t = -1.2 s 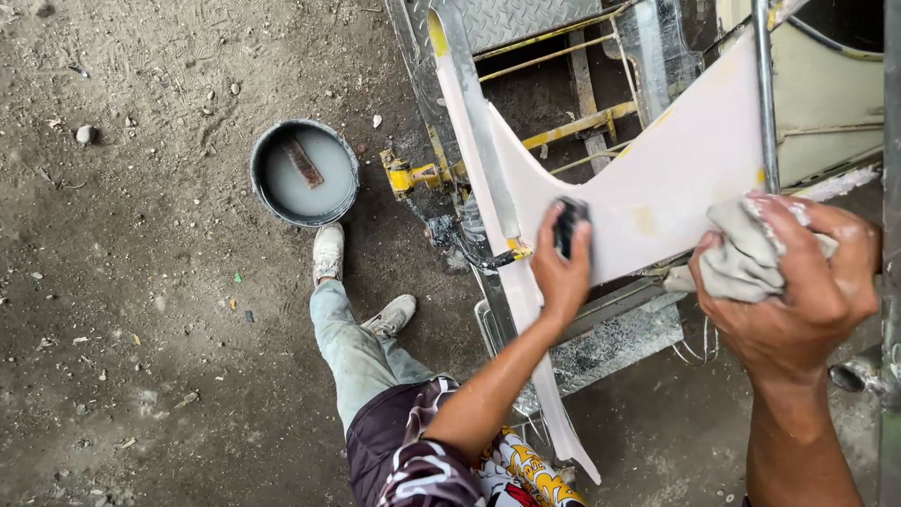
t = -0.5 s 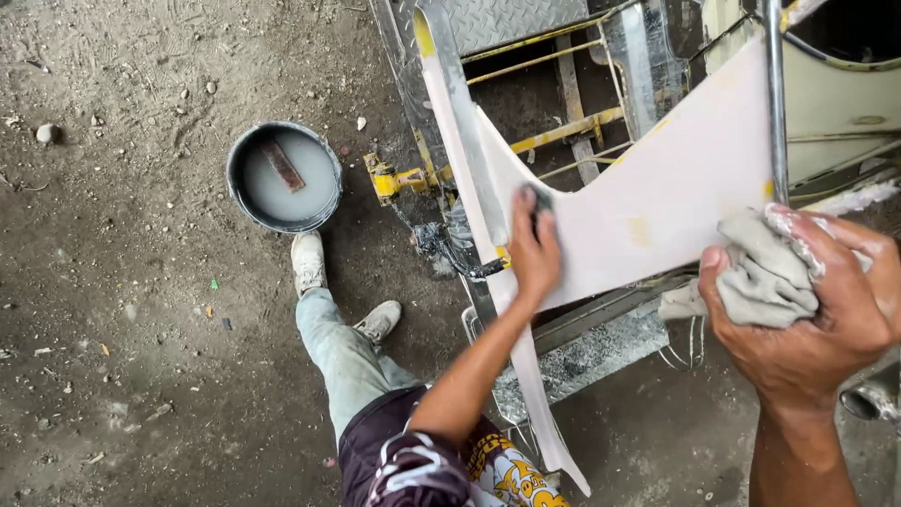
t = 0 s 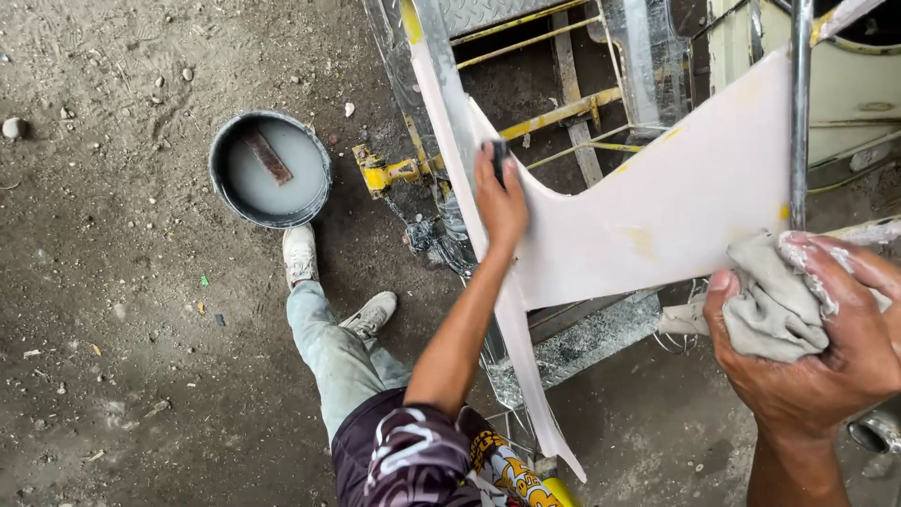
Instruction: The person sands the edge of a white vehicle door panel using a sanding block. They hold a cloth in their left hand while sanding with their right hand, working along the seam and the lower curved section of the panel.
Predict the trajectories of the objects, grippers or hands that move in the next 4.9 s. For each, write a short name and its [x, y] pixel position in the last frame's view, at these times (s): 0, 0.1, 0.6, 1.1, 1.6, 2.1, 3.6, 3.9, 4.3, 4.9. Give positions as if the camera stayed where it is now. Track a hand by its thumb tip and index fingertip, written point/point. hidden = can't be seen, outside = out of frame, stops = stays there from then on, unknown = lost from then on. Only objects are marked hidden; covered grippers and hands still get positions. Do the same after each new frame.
dark sanding block: [498, 159] [549, 213] [540, 215] [502, 174] [555, 217] [535, 231] [534, 235] [552, 233] [574, 235] [513, 198]
crumpled gray cloth: [774, 299] [774, 298] [775, 306] [803, 315] [802, 313] [771, 326] [822, 355] [846, 342] [884, 350] [797, 314]
left hand: [516, 175]/[495, 156] [548, 213]/[522, 185] [543, 216]/[518, 188] [525, 194]/[506, 169] [570, 241]/[549, 206] [540, 239]/[523, 211] [534, 242]/[518, 211] [555, 247]/[539, 212] [566, 239]/[559, 205] [541, 209]/[519, 186]
right hand: [731, 285]/[790, 257] [728, 279]/[796, 246] [730, 287]/[785, 257] [751, 291]/[768, 275] [740, 299]/[764, 275] [714, 313]/[779, 279] [765, 343]/[789, 325] [780, 333]/[807, 314] [808, 339]/[846, 319] [736, 297]/[803, 258]

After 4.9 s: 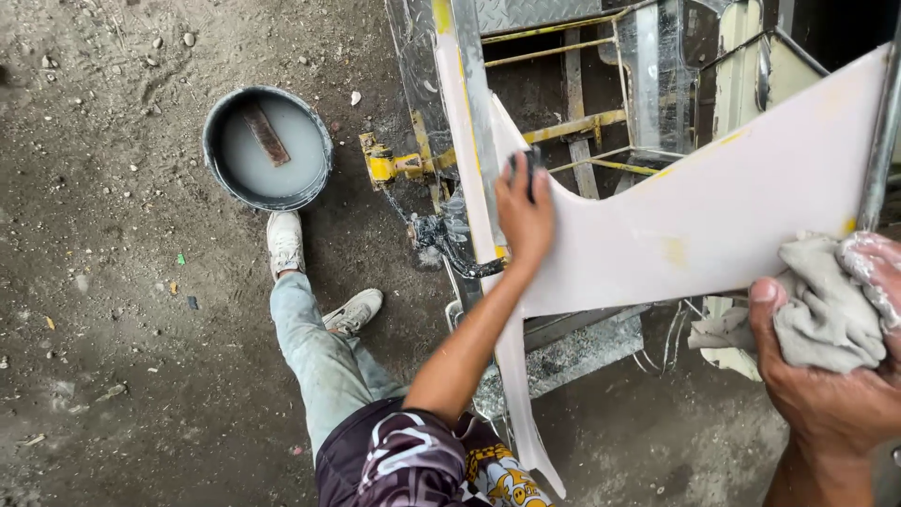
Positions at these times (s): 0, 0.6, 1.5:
dark sanding block: [525, 169] [576, 208] [530, 116]
crumpled gray cloth: [824, 307] [822, 306] [849, 357]
left hand: [554, 183]/[531, 157] [571, 218]/[556, 182] [545, 154]/[527, 118]
right hand: [768, 288]/[839, 263] [768, 297]/[838, 282] [794, 332]/[826, 319]

